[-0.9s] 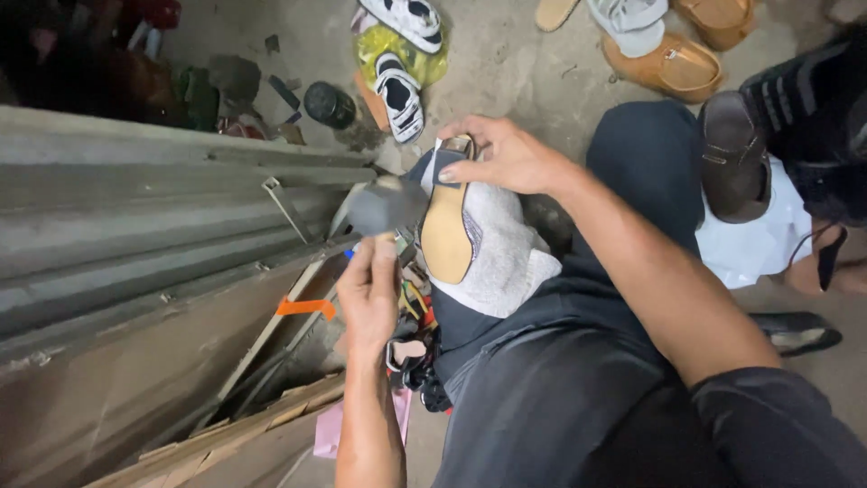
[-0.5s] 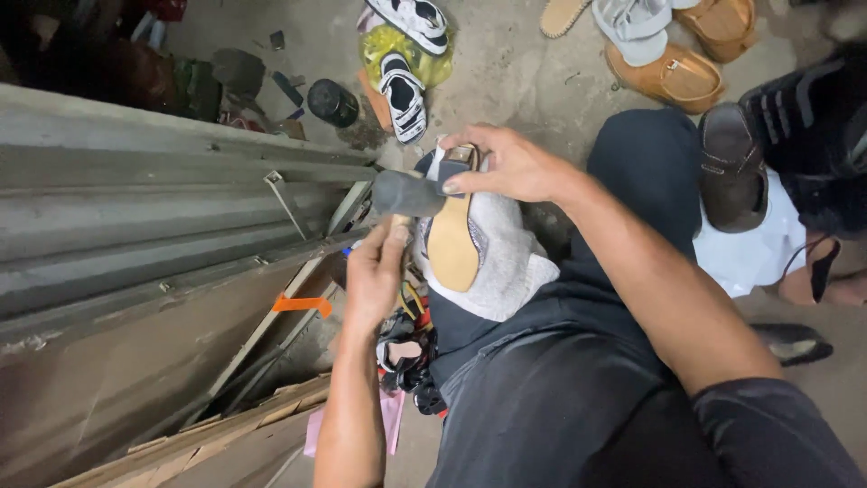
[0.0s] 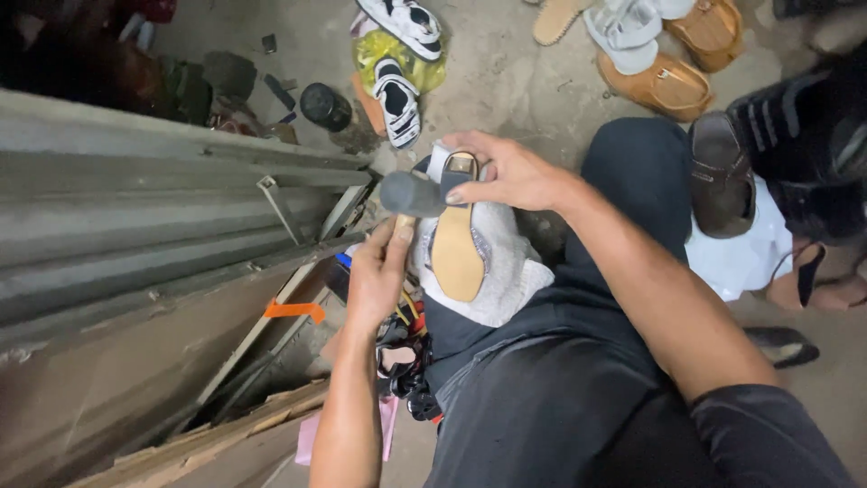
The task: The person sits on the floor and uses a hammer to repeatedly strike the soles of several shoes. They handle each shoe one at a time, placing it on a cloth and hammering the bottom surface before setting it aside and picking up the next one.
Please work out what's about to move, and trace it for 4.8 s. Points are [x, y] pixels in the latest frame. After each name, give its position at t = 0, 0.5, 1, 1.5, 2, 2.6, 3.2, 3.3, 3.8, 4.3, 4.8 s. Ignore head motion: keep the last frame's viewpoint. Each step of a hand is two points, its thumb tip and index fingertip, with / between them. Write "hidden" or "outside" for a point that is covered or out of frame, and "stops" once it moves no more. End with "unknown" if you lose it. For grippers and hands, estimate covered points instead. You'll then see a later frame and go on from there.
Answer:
rubber mallet with wooden handle: [409, 206] [414, 209] [422, 205] [426, 209] [417, 238] [426, 248] [429, 252] [449, 250] [448, 245] [356, 271] [279, 382]
heeled sandal with tan sole: [457, 233] [459, 240] [465, 243] [467, 246] [468, 237] [490, 218] [502, 193] [506, 197] [507, 216] [440, 267] [352, 354]
left hand: [395, 221]/[406, 222] [401, 225]/[407, 213] [408, 218]/[418, 217] [418, 226]/[426, 221] [420, 267]/[414, 281] [428, 275]/[431, 264] [437, 274]/[433, 296] [441, 271]/[440, 288] [440, 279]/[433, 253] [385, 296]/[379, 285] [319, 383]/[314, 375]
right hand: [456, 198]/[450, 141] [461, 199]/[454, 141] [464, 197]/[461, 137] [470, 202]/[467, 141] [483, 193]/[480, 148] [517, 175]/[537, 133] [554, 161]/[576, 134] [553, 170]/[577, 143] [544, 222]/[549, 190] [487, 257]/[481, 220] [393, 294]/[390, 256]

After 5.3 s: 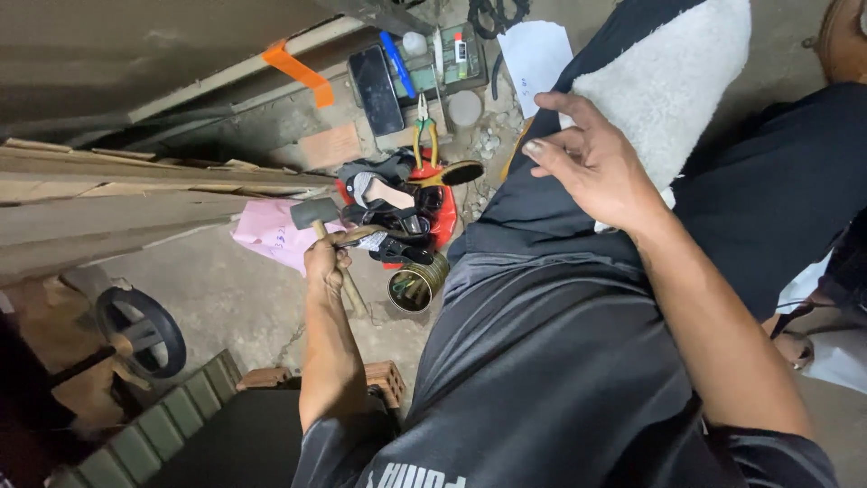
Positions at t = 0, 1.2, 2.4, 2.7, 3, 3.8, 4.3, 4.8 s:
rubber mallet with wooden handle: [318, 224] [492, 117] [618, 120] [625, 141] [611, 93] [455, 176] [467, 159] [480, 171]
heeled sandal with tan sole: [373, 237] hidden hidden hidden hidden [378, 206] stops
black leather loafer: [724, 359] [724, 359] [718, 354] [669, 341] [638, 321] [727, 382] [755, 311] [818, 152]
left hand: [341, 238]/[339, 235] [529, 139]/[516, 123] [614, 143]/[603, 138] [614, 162]/[588, 171] [619, 127]/[573, 152] [439, 200]/[430, 195] [450, 196]/[445, 194] [451, 217]/[446, 208]
right hand: [533, 145]/[537, 101] outside [681, 350]/[698, 354] [657, 334]/[656, 345] [603, 334]/[615, 319] [744, 393]/[745, 389] unknown

